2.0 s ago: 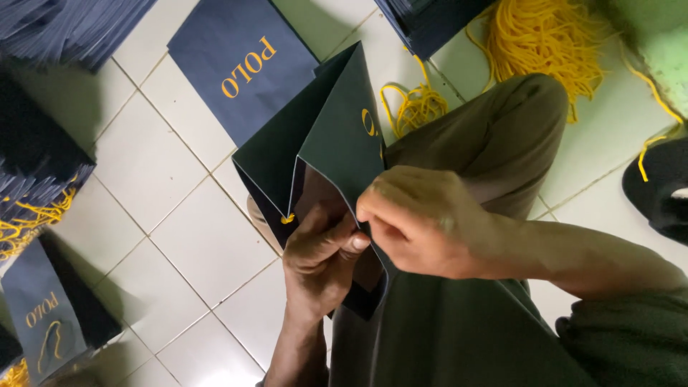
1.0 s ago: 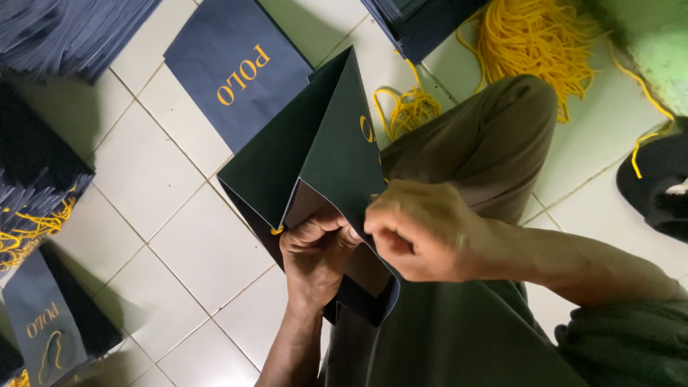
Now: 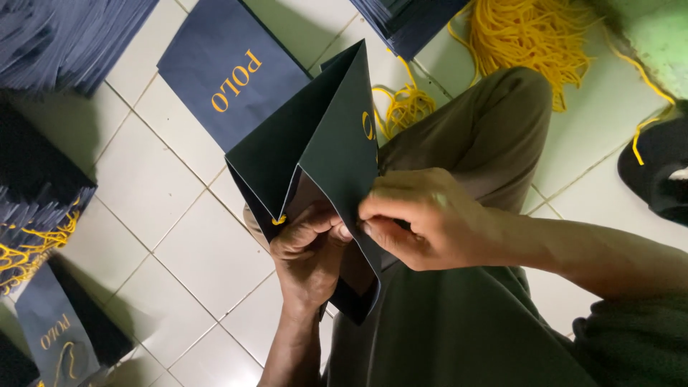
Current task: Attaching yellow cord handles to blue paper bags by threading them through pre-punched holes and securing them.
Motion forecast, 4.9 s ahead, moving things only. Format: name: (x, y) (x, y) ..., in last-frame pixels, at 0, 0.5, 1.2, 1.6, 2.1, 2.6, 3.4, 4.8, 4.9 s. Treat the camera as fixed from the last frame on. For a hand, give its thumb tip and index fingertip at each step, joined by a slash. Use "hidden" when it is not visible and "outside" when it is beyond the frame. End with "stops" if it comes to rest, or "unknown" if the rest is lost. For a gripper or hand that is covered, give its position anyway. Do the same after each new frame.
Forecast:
navy POLO paper bag: (315, 174) (317, 170) (321, 172) (317, 172) (315, 173) (326, 164) (334, 168) (320, 176) (321, 177)
yellow cord handle: hidden hidden hidden (393, 159) hidden hidden hidden (371, 216) (373, 210)
left hand: (355, 224)/(353, 221) (362, 217)/(358, 216) (360, 215)/(362, 216) (365, 228)/(362, 221) (362, 221)/(360, 214) (348, 210)/(359, 214) (371, 224)/(367, 218) stops
right hand: (363, 212)/(369, 227) (373, 210)/(376, 228) (365, 210)/(368, 225) (369, 205)/(373, 221) (368, 207)/(369, 227) (364, 203)/(361, 208) (374, 215)/(362, 177) (377, 199)/(373, 212) (381, 203)/(374, 212)

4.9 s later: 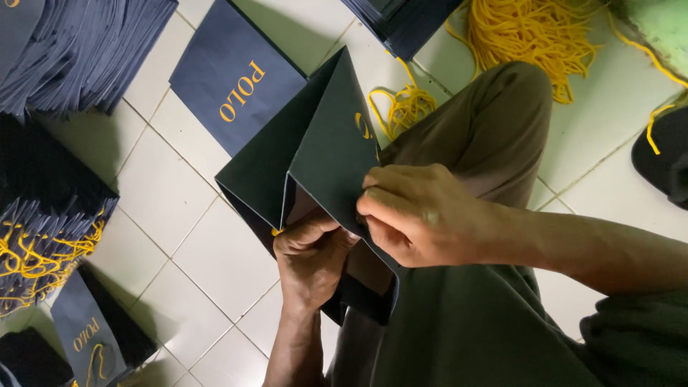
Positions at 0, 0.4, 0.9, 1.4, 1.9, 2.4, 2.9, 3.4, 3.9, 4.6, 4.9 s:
navy POLO paper bag: (313, 181) (323, 166) (322, 177) (315, 172) (313, 182) (310, 179) (336, 190) (358, 199) (323, 156) (322, 180) (319, 189)
yellow cord handle: (362, 211) (367, 187) (374, 155) (374, 156) (364, 172) (361, 190) (336, 180) (307, 163) (309, 174) (306, 181) (315, 189)
left hand: (362, 224)/(359, 220) (347, 207)/(356, 213) (345, 214)/(349, 214) (342, 215)/(349, 218) (345, 211)/(339, 203) (329, 206)/(331, 213) (297, 229)/(300, 216) (253, 193)/(259, 171) (324, 198)/(307, 179) (305, 181)/(292, 214) (304, 195)/(302, 185)
right hand: (370, 204)/(364, 213) (368, 200)/(374, 213) (374, 190)/(372, 207) (367, 190)/(365, 206) (367, 188)/(355, 202) (349, 249)/(340, 189) (399, 143)/(354, 132) (342, 171)/(343, 168) (327, 174)/(315, 175) (320, 171)/(314, 181) (321, 191)/(322, 198)

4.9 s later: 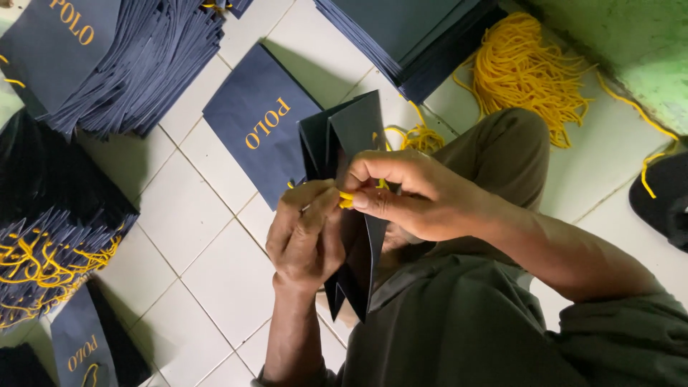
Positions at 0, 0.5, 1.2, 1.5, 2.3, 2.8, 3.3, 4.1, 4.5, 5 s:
navy POLO paper bag: (349, 199) (355, 208) (357, 202) (361, 198) (357, 191) (359, 186) (361, 179) (364, 178) (357, 169) (355, 165)
yellow cord handle: (346, 199) (342, 200) (346, 200) (346, 199) (359, 208) (348, 208) (359, 209) (355, 208) (353, 205) (343, 210)
left hand: (336, 204)/(335, 195) (329, 210)/(324, 205) (350, 217)/(339, 196) (348, 213)/(336, 198) (347, 218)/(350, 216) (349, 235)/(328, 190) (352, 217)/(348, 214) (331, 224)/(337, 220) (349, 216)/(343, 209) (336, 229)/(327, 213)
right hand: (352, 200)/(350, 208) (359, 196)/(351, 191) (360, 189)/(351, 193) (360, 194)/(354, 198) (371, 190)/(367, 199) (367, 187)/(361, 193) (380, 185)/(374, 204) (379, 181)/(375, 195) (372, 177)/(365, 193) (362, 180)/(354, 191)

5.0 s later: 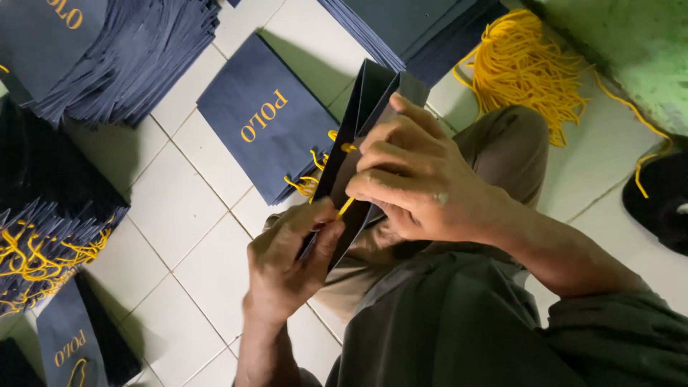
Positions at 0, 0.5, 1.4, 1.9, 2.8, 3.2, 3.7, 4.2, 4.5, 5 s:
navy POLO paper bag: (360, 159) (345, 128) (319, 147) (310, 147) (292, 171) (294, 173) (294, 170) (296, 168) (297, 167) (300, 173)
yellow cord handle: (346, 205) (364, 130) (416, 134) (398, 149) (340, 136) (332, 156) (340, 154) stops
left hand: (338, 225)/(329, 208) (356, 212)/(324, 165) (298, 195)/(296, 197) (306, 190)/(295, 211) (323, 233)/(326, 222) (330, 235)/(334, 225) (339, 237)/(340, 228) stops
right hand: (367, 175)/(358, 186) (372, 166)/(371, 149) (526, 134)/(518, 127) (495, 211)/(485, 205) (361, 196)/(347, 177) (341, 216)/(339, 218) (345, 212)/(351, 218) (351, 213)/(363, 219) (363, 213)/(367, 221) (358, 210)/(359, 216)

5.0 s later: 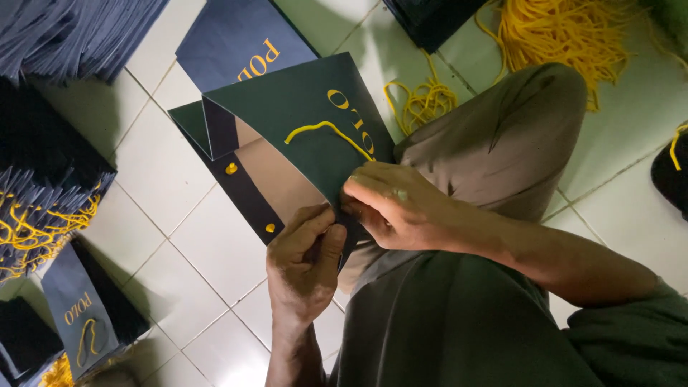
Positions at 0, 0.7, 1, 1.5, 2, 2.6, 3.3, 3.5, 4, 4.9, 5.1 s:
navy POLO paper bag: (292, 156) (292, 157) (299, 154) (304, 151) (306, 145) (321, 137) (341, 117) (341, 115) (337, 112) (354, 82) (354, 95)
yellow cord handle: (341, 133) (341, 131) (347, 131) (356, 129) (364, 118) (381, 111) (401, 98) (400, 98) (392, 86) (354, 165) (342, 162)
left hand: (340, 228)/(340, 214) (340, 224)/(342, 216) (339, 226)/(348, 209) (350, 208)/(359, 200) (361, 199)/(369, 197) (360, 181)/(359, 202) (379, 176)/(372, 195) (371, 174)/(368, 199) (354, 178)/(364, 172) (306, 175)/(313, 179) (289, 169)/(296, 178)
right hand: (360, 198)/(362, 206) (365, 199)/(359, 207) (363, 198)/(372, 205) (377, 187)/(364, 188) (380, 180)/(363, 170) (391, 172)/(373, 153) (389, 174)/(393, 159) (388, 175)/(393, 167) (374, 174)/(358, 140) (354, 177)/(349, 173) (363, 169)/(350, 172)

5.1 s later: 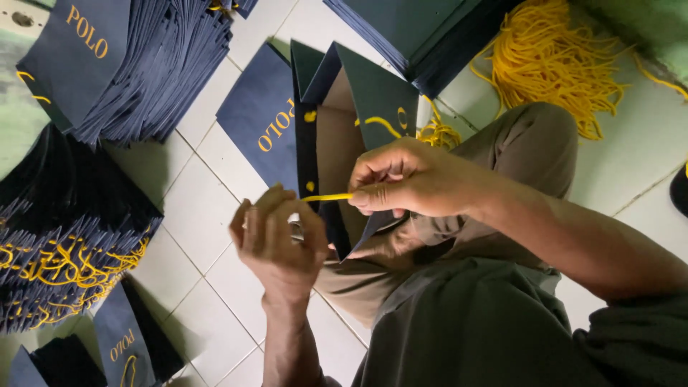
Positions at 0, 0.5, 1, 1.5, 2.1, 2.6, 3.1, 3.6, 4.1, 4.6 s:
navy POLO paper bag: (349, 142) (339, 133) (337, 131) (332, 136) (334, 136) (328, 141) (324, 139) (332, 139) stops
yellow cord handle: (344, 196) (347, 199) (330, 202) (333, 201) (332, 207) (335, 209) (339, 206) (351, 208) (352, 206) (356, 189)
left hand: (302, 203)/(306, 210) (316, 219)/(319, 219) (334, 211)/(339, 213) (325, 210)/(322, 205) (321, 205)/(319, 205) (335, 208)/(336, 210) (352, 213)/(337, 198) (336, 215)/(332, 213) (337, 224)/(330, 214) (366, 208)/(352, 229)
right hand: (360, 200)/(350, 203) (348, 221)/(356, 216) (345, 213)/(329, 212) (334, 204)/(318, 199) (337, 204)/(333, 209) (338, 221)/(337, 212) (344, 205)/(344, 203) (355, 205)/(359, 207) (360, 201)/(363, 197) (372, 175)/(362, 147)

